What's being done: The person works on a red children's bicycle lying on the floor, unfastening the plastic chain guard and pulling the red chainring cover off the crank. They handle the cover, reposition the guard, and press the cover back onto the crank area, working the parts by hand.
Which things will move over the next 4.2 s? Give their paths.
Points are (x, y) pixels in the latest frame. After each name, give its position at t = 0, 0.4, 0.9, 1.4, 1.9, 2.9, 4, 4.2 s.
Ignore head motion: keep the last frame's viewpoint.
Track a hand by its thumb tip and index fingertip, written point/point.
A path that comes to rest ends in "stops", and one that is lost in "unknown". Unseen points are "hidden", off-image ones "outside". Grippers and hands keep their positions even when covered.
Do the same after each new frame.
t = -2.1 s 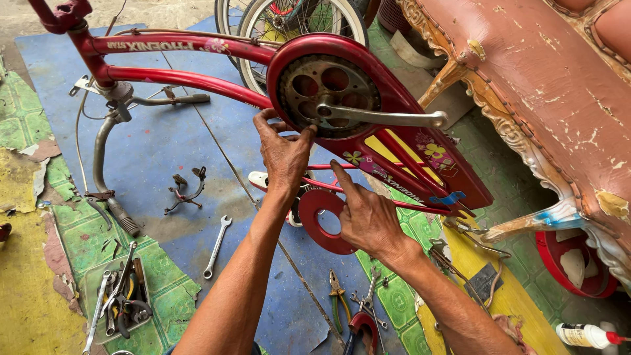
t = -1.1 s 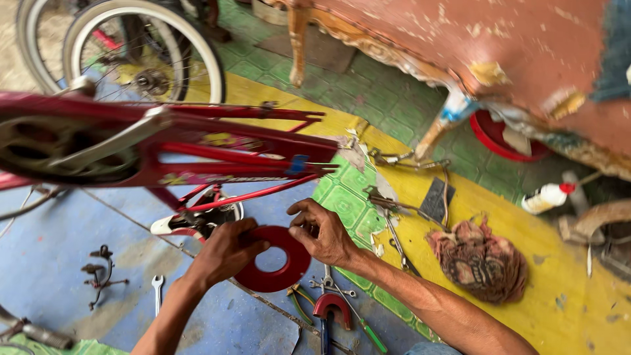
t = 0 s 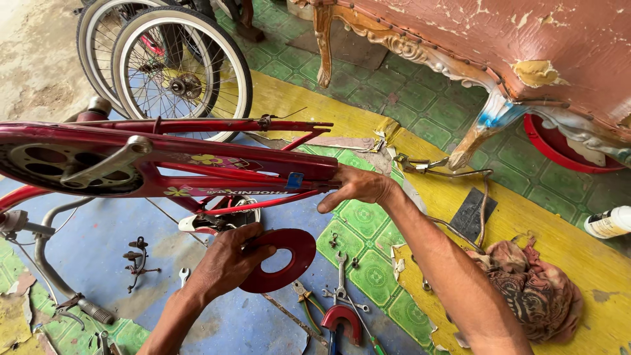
red ring-shaped chainring cover: (276, 260) (277, 259) (277, 259) (262, 261) (236, 253) (230, 197) (217, 190) (223, 189)
metal crank with chainring: (74, 174) (74, 174) (77, 178) (86, 174) stops
red plastic chain guard: (182, 163) (197, 167) (195, 165) (202, 155) (181, 149) stops
left hand: (271, 250)/(264, 246) (274, 249)/(264, 247) (277, 248)/(271, 244) (261, 250)/(255, 245) (221, 243)/(229, 238) (189, 224)/(192, 219) (174, 204)/(179, 200) (175, 205)/(178, 201)
right hand: (322, 212)/(296, 170) (337, 201)/(317, 166) (359, 192)/(349, 178) (361, 185)/(345, 166) (348, 237)/(350, 211) (265, 190)/(269, 183) (251, 192)/(265, 192) (260, 189)/(276, 192)

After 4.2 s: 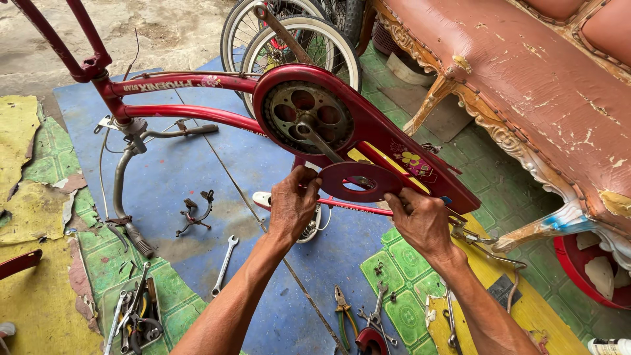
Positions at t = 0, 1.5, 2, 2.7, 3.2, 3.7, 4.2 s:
red ring-shaped chainring cover: (360, 182) (336, 231) (335, 233) (342, 239) (337, 244) (335, 242) (330, 246)
red plastic chain guard: (377, 138) (357, 143) (358, 143) (370, 142) stops
left hand: (318, 178)/(316, 175) (316, 214)/(314, 215) (318, 214)/(312, 218) (326, 219)/(320, 220) (326, 225)/(328, 225) (322, 220)/(323, 221) (345, 167)/(336, 180)
right hand: (389, 196)/(398, 203) (449, 232)/(447, 220) (443, 227)/(443, 218) (475, 212)/(478, 199) (461, 223)/(456, 206) (460, 227)/(459, 215) (465, 225)/(461, 217)

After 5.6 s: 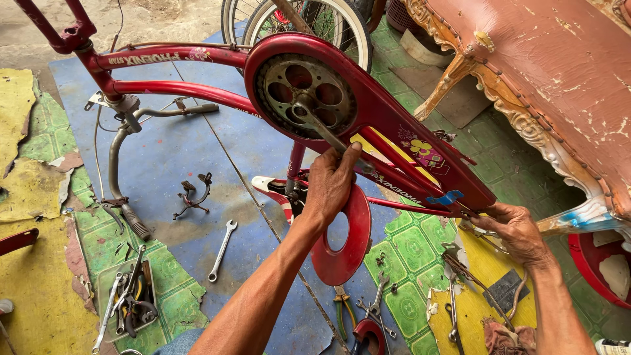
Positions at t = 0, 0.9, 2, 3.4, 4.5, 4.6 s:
right hand: (477, 222)/(472, 208) (479, 221)/(473, 206) (482, 217)/(478, 204) (494, 214)/(492, 204) stops

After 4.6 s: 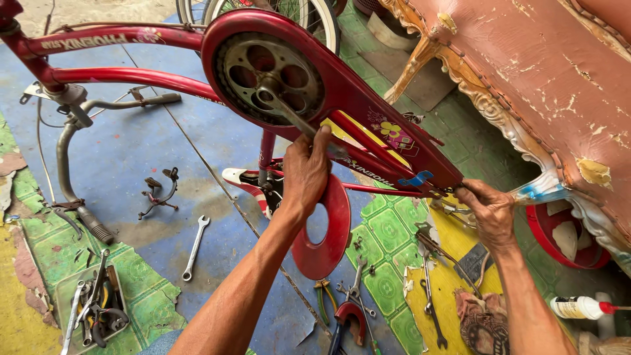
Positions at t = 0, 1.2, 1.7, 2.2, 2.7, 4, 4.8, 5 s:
red ring-shaped chainring cover: (319, 226) (312, 227) (315, 225) (311, 226) (304, 228) (313, 227) stops
right hand: (458, 192)/(457, 181) (452, 193)/(452, 181) (454, 193)/(454, 181) (454, 193)/(453, 184) (449, 195)/(447, 188) (441, 199)/(441, 181) stops

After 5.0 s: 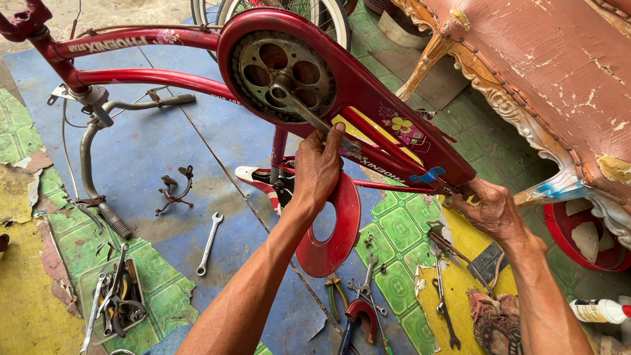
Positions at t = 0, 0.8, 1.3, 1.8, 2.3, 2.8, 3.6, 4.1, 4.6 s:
red ring-shaped chainring cover: (326, 224) (315, 226) (307, 228) (298, 233) (306, 243) (312, 252) (308, 233) (292, 222) (291, 226)
metal crank with chainring: (280, 87) (275, 87) (274, 87) (260, 85) (292, 110) (280, 89) stops
left hand: (340, 124)/(342, 149) (333, 126)/(333, 143) (328, 132)/(320, 149) (320, 141)/(317, 154) (341, 151)/(327, 176) (336, 166)/(330, 183) (281, 147)/(289, 172) (233, 148)/(258, 183) (270, 171)/(292, 197)
right hand: (457, 197)/(455, 180) (444, 197)/(447, 188) (441, 197)/(440, 190) (462, 222)/(465, 215) (495, 336)/(516, 307) (474, 295)/(478, 303) (398, 273)/(396, 261) (333, 208)/(331, 218) (329, 211)/(325, 220)

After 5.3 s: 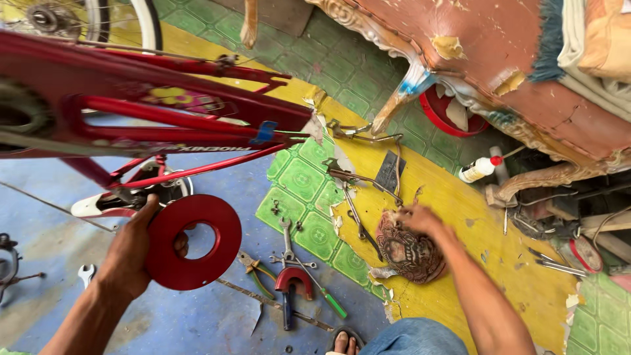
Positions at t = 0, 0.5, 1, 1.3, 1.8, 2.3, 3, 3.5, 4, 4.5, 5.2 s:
red ring-shaped chainring cover: (194, 242) (311, 234) (332, 269) (335, 282) (339, 279) (351, 277) (352, 279) (353, 297) (347, 272) (346, 278) (348, 263)
small dirty wad of cloth: (402, 216) (398, 215) (340, 265) (341, 262) (343, 266) (391, 252) (380, 253) (367, 268) (373, 257) (371, 264) (391, 254)
left hand: (153, 196)/(183, 218) (273, 207)/(299, 226) (307, 241)/(330, 261) (316, 250)/(330, 278) (313, 254)/(333, 273) (312, 249)/(336, 263) (315, 250)/(341, 265) (334, 252)/(353, 275) (338, 259)/(339, 264) stops
right hand: (389, 217)/(393, 208) (402, 221)/(408, 204) (340, 263)/(332, 253) (342, 259)/(335, 251) (340, 263)/(336, 255) (406, 252)/(403, 245) (375, 255)/(372, 247) (369, 275)/(360, 259) (368, 258)/(367, 249) (365, 270)/(366, 260) (382, 249)/(377, 253)

